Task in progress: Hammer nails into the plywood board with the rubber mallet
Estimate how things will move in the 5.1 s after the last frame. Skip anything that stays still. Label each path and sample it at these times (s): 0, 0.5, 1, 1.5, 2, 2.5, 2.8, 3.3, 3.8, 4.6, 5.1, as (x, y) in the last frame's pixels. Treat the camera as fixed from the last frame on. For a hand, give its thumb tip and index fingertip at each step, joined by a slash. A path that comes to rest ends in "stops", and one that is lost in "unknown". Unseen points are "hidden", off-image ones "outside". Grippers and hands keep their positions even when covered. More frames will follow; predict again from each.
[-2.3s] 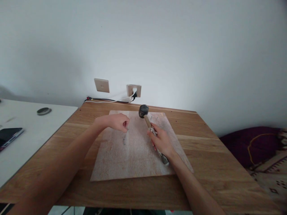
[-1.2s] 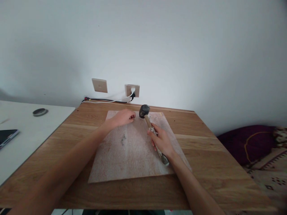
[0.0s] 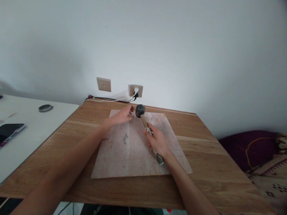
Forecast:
rubber mallet with white handle: (148, 130) (149, 129) (149, 129) (150, 129) (144, 129) (143, 130) (144, 131) (145, 130) (145, 130) (140, 129) (141, 129)
small metal nail: hidden (127, 132) (133, 120) (133, 116) (131, 116) (130, 115) hidden hidden hidden hidden hidden
small metal nail: hidden hidden hidden hidden hidden hidden (128, 137) (130, 122) (128, 115) hidden hidden
small metal nail: hidden hidden hidden (124, 141) (124, 141) (124, 141) (124, 141) (124, 141) (124, 141) (124, 141) (124, 123)
left hand: (132, 117)/(135, 112) (122, 137)/(127, 136) (129, 125)/(133, 123) (131, 117)/(132, 117) (132, 118)/(133, 112) (130, 117)/(132, 112) (124, 128)/(127, 127) (127, 126)/(130, 125) (127, 117)/(128, 117) (119, 130)/(123, 128) (121, 128)/(124, 126)
right hand: (144, 130)/(143, 124) (145, 130)/(144, 124) (145, 130)/(144, 124) (145, 130)/(144, 126) (139, 131)/(137, 125) (139, 132)/(137, 125) (139, 132)/(138, 125) (140, 130)/(140, 125) (141, 131)/(139, 126) (135, 130)/(134, 123) (136, 129)/(136, 123)

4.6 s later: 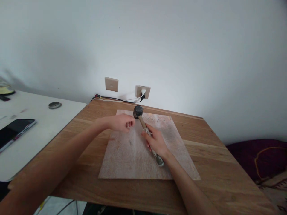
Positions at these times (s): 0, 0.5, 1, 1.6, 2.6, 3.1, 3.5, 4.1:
rubber mallet with white handle: (147, 131) (149, 131) (148, 130) (142, 130) (163, 149) (150, 147) stops
plywood board: (146, 144) (146, 144) (146, 144) (146, 144) (146, 144) (144, 145) (164, 147) (199, 154)
small metal nail: (131, 143) (131, 124) (129, 116) (128, 115) hidden hidden hidden hidden
left hand: (126, 130)/(130, 129) (127, 129)/(130, 127) (130, 117)/(130, 117) (129, 118)/(129, 113) (129, 119)/(131, 117) (120, 122)/(115, 122) (144, 132)/(141, 128) (174, 146)/(175, 138)
right hand: (142, 132)/(141, 125) (144, 131)/(143, 125) (144, 131)/(142, 126) (137, 132)/(136, 125) (159, 143)/(157, 144) (167, 159)/(167, 148) (194, 167)/(192, 158) (242, 184)/(233, 170)

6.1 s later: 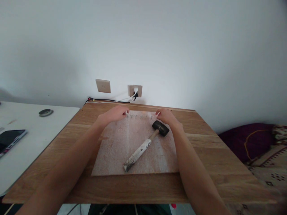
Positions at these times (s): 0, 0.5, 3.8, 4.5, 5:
left hand: (125, 114)/(127, 115) (127, 115)/(128, 117) (20, 138)/(23, 127) (20, 134)/(13, 129) unknown
right hand: (159, 116)/(155, 115) (153, 116)/(150, 116) (129, 119)/(133, 122) (129, 121)/(132, 125) (136, 125)/(134, 126)

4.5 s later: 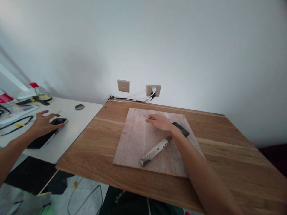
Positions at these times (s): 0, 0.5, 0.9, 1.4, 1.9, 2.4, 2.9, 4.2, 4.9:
right hand: (146, 120)/(149, 123) (153, 124)/(151, 125) (163, 112)/(161, 114) (163, 116)/(162, 117) (165, 104)/(165, 109) (158, 111)/(159, 113) (161, 102)/(162, 106) (154, 115)/(153, 115) (153, 102)/(152, 107)

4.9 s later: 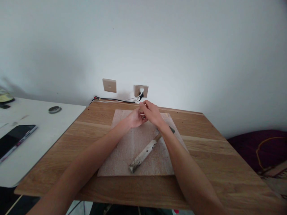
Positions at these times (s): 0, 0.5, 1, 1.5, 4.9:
rubber mallet with white handle: (151, 145) (151, 145) (151, 145) (152, 145) (163, 144)
bunch of small metal nails: (143, 116) (142, 111) (143, 117) (144, 123) (149, 128)
left hand: (143, 106)/(147, 110) (142, 102)/(147, 109) (138, 124)/(139, 124) (141, 125)/(145, 127) (33, 132)/(26, 130)
right hand: (140, 103)/(140, 108) (146, 94)/(142, 97) (155, 93)/(154, 92) (154, 132)/(155, 134) (162, 131)/(164, 124)

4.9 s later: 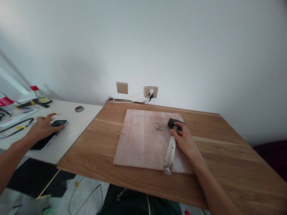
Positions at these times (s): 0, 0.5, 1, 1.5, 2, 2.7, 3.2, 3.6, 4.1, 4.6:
rubber mallet with white handle: (172, 142) (174, 143) (179, 143) (184, 146) (184, 147) (193, 137) (191, 138) (188, 134) (185, 136) (185, 136)
right hand: (171, 130)/(174, 124) (173, 129)/(176, 124) (177, 130)/(184, 128) (180, 132)/(182, 127) (179, 131)/(177, 130) (185, 122)/(186, 124) (184, 123)/(184, 127) (183, 120)/(181, 120) (181, 121)/(177, 120) (180, 122)/(180, 127)

